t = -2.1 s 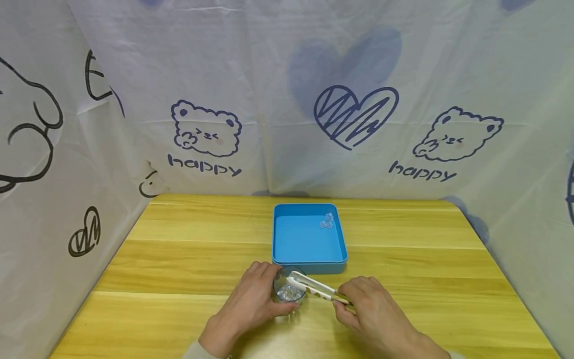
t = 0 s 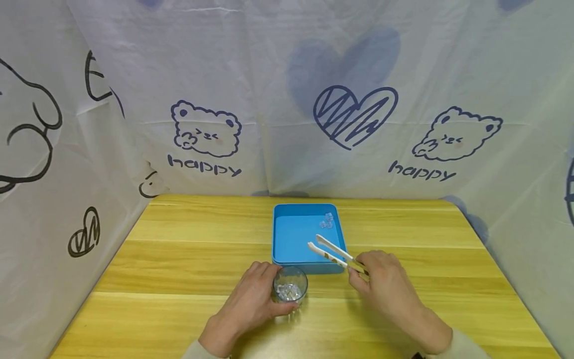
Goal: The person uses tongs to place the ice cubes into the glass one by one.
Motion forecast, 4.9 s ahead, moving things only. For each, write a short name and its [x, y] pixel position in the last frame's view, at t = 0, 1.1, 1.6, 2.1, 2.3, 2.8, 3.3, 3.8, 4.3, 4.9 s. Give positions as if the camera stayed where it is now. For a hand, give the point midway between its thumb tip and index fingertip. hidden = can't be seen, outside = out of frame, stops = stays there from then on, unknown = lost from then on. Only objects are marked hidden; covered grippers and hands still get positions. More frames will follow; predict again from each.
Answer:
white-tipped tongs: [340, 257] [338, 231] [334, 227] [330, 232] [332, 232] [333, 232] [335, 236] [336, 242] [334, 248] [332, 258]
clear ice cube: [324, 225] [324, 225] [324, 225] [319, 226] [320, 226] [319, 226] [319, 227] [316, 231] [312, 234] [307, 242]
right hand: [349, 263] [346, 241] [342, 236] [339, 240] [339, 239] [340, 239] [344, 244] [344, 251] [342, 256] [342, 267]

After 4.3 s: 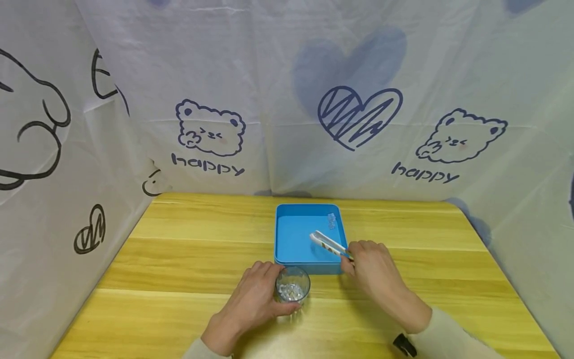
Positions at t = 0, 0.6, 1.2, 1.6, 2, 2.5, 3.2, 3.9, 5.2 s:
white-tipped tongs: [336, 248] [335, 258] [326, 284] [325, 289] [325, 288] [325, 285] [343, 254] [345, 233] [336, 227]
clear ice cube: [315, 234] [310, 242] [298, 269] [295, 275] [295, 275] hidden hidden hidden hidden
right hand: [345, 256] [344, 267] [337, 290] [335, 295] [336, 294] [337, 291] [350, 262] [352, 245] [343, 239]

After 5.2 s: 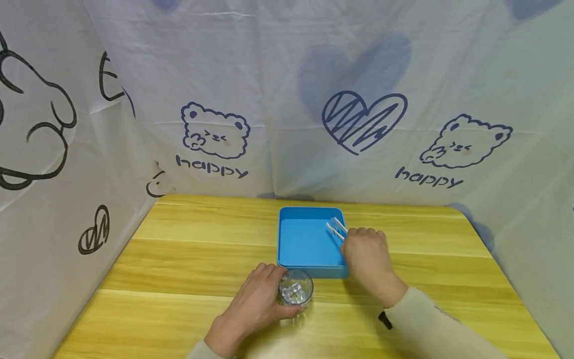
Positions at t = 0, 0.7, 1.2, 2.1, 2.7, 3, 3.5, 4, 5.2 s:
white-tipped tongs: [339, 230] [337, 233] [338, 229] [333, 239] [334, 241] [335, 241] [337, 242] [339, 244] [343, 251]
clear ice cube: [335, 226] [332, 228] [333, 226] [323, 234] stops
right hand: [346, 243] [344, 244] [344, 240] [341, 248] [341, 250] [342, 250] [345, 252] [348, 255] [350, 257]

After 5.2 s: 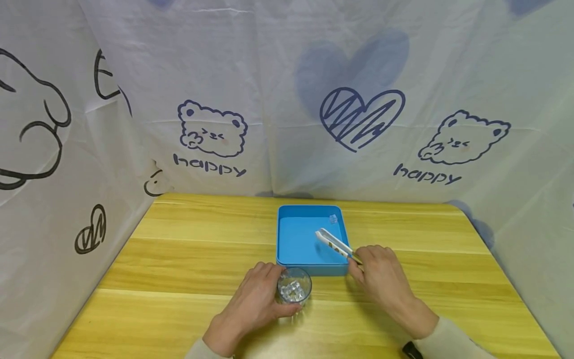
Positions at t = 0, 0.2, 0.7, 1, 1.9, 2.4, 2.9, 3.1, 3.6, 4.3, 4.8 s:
white-tipped tongs: [342, 248] [343, 249] [334, 262] [326, 277] [323, 293] [323, 293] [327, 278] [330, 267] [340, 230] [336, 221] [335, 222]
clear ice cube: [319, 232] [319, 232] [307, 245] [297, 261] [295, 277] hidden hidden hidden hidden hidden hidden
right hand: [348, 255] [349, 255] [346, 271] [339, 284] [334, 299] [335, 297] [338, 286] [341, 276] [349, 242] [342, 232] [340, 231]

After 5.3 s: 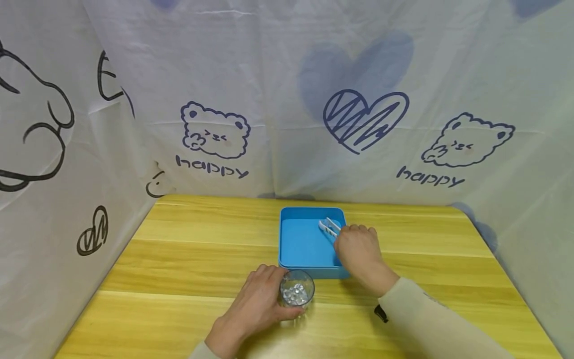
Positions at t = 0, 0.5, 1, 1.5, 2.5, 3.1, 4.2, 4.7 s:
white-tipped tongs: [332, 228] [332, 228] [334, 229] [343, 236] [334, 277] [328, 289] [349, 251] [349, 255]
clear ice cube: [325, 222] [323, 221] [321, 220] [325, 224] [305, 261] [300, 274] hidden hidden
right hand: [340, 240] [341, 237] [342, 240] [353, 248] [346, 284] [341, 295] [361, 253] [360, 251]

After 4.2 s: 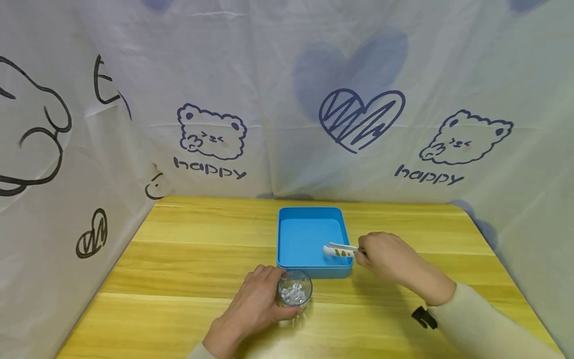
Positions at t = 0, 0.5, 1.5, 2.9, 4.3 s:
white-tipped tongs: [346, 250] [346, 255] [347, 254] [308, 244] [354, 225]
clear ice cube: hidden hidden [339, 263] [290, 244] hidden
right hand: [358, 253] [357, 250] [348, 240] [320, 243] [363, 233]

